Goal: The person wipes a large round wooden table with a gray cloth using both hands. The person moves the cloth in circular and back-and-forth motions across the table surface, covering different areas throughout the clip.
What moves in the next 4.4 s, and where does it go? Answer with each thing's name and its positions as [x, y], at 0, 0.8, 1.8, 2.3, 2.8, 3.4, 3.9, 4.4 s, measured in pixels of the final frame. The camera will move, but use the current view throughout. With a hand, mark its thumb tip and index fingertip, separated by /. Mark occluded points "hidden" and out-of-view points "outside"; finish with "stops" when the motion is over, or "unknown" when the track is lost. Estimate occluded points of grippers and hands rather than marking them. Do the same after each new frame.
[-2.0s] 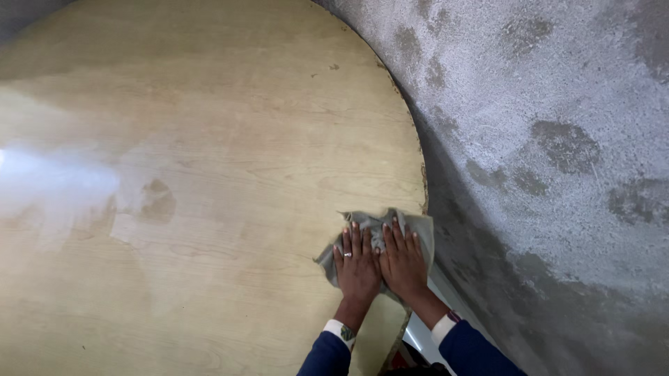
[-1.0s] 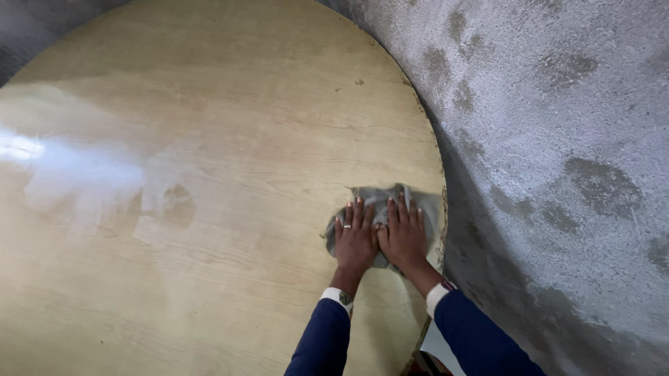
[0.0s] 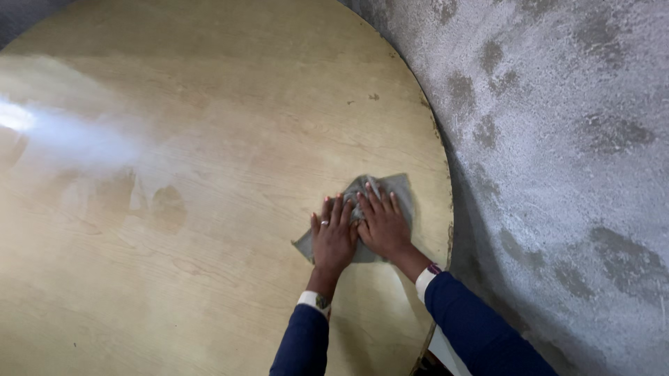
gray cloth: [359, 221] [308, 201] [319, 207] [355, 160] [381, 163] [357, 133] [306, 101] [346, 49]
left hand: [356, 223]/[349, 201] [303, 206]/[286, 190] [317, 212]/[298, 194] [349, 163]/[336, 145] [378, 166]/[368, 145] [355, 137]/[341, 117] [304, 102]/[287, 85] [344, 56]/[331, 33]
right hand: [360, 222]/[361, 193] [306, 202]/[301, 177] [319, 208]/[314, 183] [351, 159]/[350, 133] [383, 164]/[386, 136] [359, 135]/[358, 106] [306, 98]/[300, 72] [340, 48]/[342, 19]

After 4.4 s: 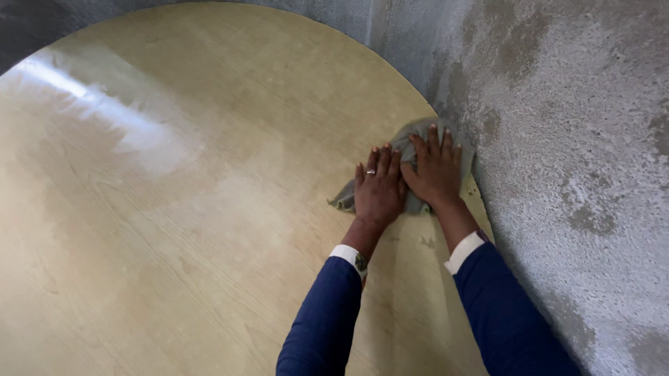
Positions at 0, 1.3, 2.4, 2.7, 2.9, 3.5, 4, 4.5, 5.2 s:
gray cloth: [410, 169] [347, 329] outside outside outside outside outside outside outside
left hand: [404, 179]/[397, 150] [350, 343]/[337, 306] outside outside outside outside outside outside outside
right hand: [404, 164]/[415, 133] [353, 328]/[354, 291] outside/[316, 361] outside/[249, 360] outside outside outside outside outside

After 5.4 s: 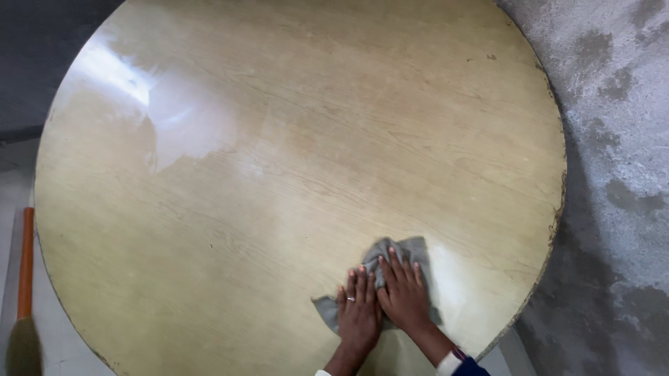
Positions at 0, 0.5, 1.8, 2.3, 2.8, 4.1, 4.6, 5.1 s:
gray cloth: [380, 286] [348, 226] [362, 206] [353, 88] [252, 127] [360, 308] [317, 299] [390, 273]
left hand: [378, 301]/[370, 274] [341, 236]/[336, 211] [360, 216]/[357, 191] [346, 91]/[342, 71] [251, 137]/[231, 119] [357, 323]/[353, 291] [318, 312]/[296, 291] [394, 289]/[378, 258]
right hand: [381, 287]/[383, 257] [344, 221]/[353, 195] [366, 204]/[378, 181] [352, 85]/[362, 63] [248, 126]/[243, 105] [361, 309]/[370, 278] [314, 303]/[302, 272] [393, 273]/[393, 241]

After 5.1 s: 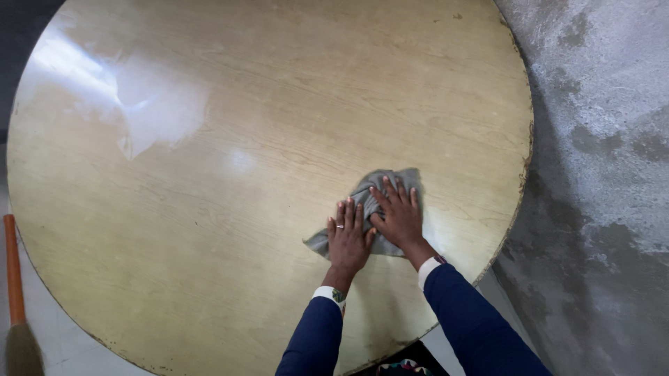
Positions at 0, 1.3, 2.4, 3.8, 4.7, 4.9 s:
gray cloth: [370, 215] [281, 305] [302, 324] [220, 297] [198, 230] [197, 207]
left hand: [374, 228]/[359, 202] [282, 325]/[273, 289] [311, 340]/[310, 304] [221, 316]/[228, 283] [200, 250]/[199, 219] [198, 226]/[198, 197]
right hand: [373, 215]/[373, 187] [289, 306]/[298, 278] [309, 327]/[316, 297] [225, 299]/[235, 272] [200, 231]/[204, 205] [197, 210]/[202, 185]

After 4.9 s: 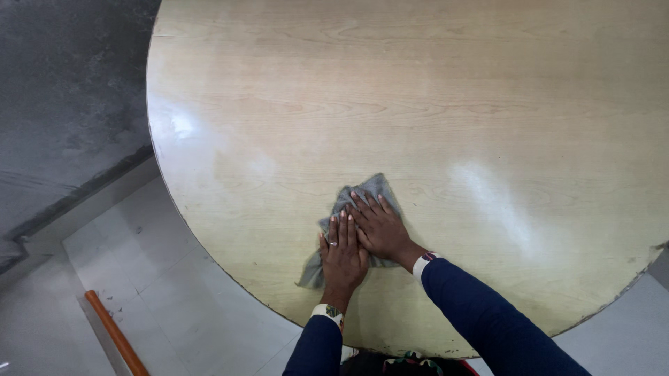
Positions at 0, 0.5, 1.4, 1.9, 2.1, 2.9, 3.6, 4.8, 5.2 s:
gray cloth: [353, 228] [366, 215] [386, 284] [316, 261] [286, 239] [351, 293] [398, 265] [299, 235] [308, 254]
left hand: [361, 246]/[349, 217] [380, 227]/[380, 197] [389, 311]/[406, 284] [328, 287]/[334, 257] [306, 267]/[305, 234] [352, 335]/[371, 300] [399, 290]/[414, 258] [294, 259]/[300, 222] [292, 282]/[313, 248]
right hand: [355, 230]/[348, 204] [383, 214]/[388, 190] [399, 301]/[419, 281] [331, 273]/[342, 248] [307, 252]/[312, 225] [360, 319]/[383, 297] [403, 271]/[430, 248] [295, 241]/[314, 218] [302, 266]/[328, 248]

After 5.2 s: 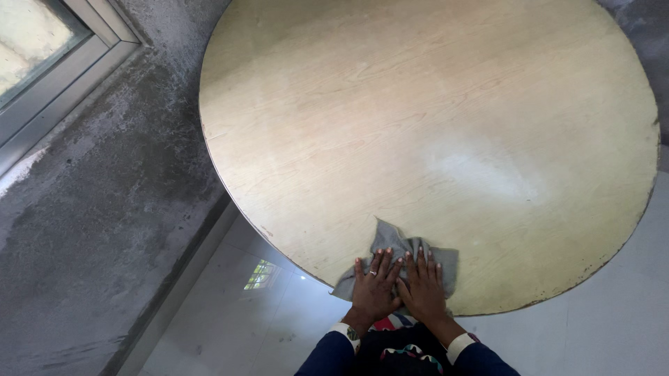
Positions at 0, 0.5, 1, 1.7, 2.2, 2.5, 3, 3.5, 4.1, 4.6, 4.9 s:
gray cloth: [397, 266] [370, 244] [328, 207] [339, 243] [333, 215] [312, 183] [307, 179] [334, 228] [321, 218] [305, 167] [304, 153]
left hand: [400, 297]/[400, 259] [373, 269]/[368, 234] [334, 230]/[324, 198] [354, 267]/[344, 237] [337, 226]/[332, 196] [315, 194]/[309, 167] [313, 191]/[307, 164] [338, 243]/[343, 213] [316, 232]/[326, 203] [301, 178]/[305, 151] [303, 165]/[306, 136]
right hand: [398, 280]/[410, 252] [365, 253]/[374, 223] [323, 216]/[328, 186] [350, 257]/[351, 234] [333, 223]/[339, 197] [313, 189]/[315, 166] [308, 186]/[312, 163] [336, 239]/[348, 216] [318, 229]/[334, 206] [302, 176]/[314, 153] [304, 162]/[313, 139]

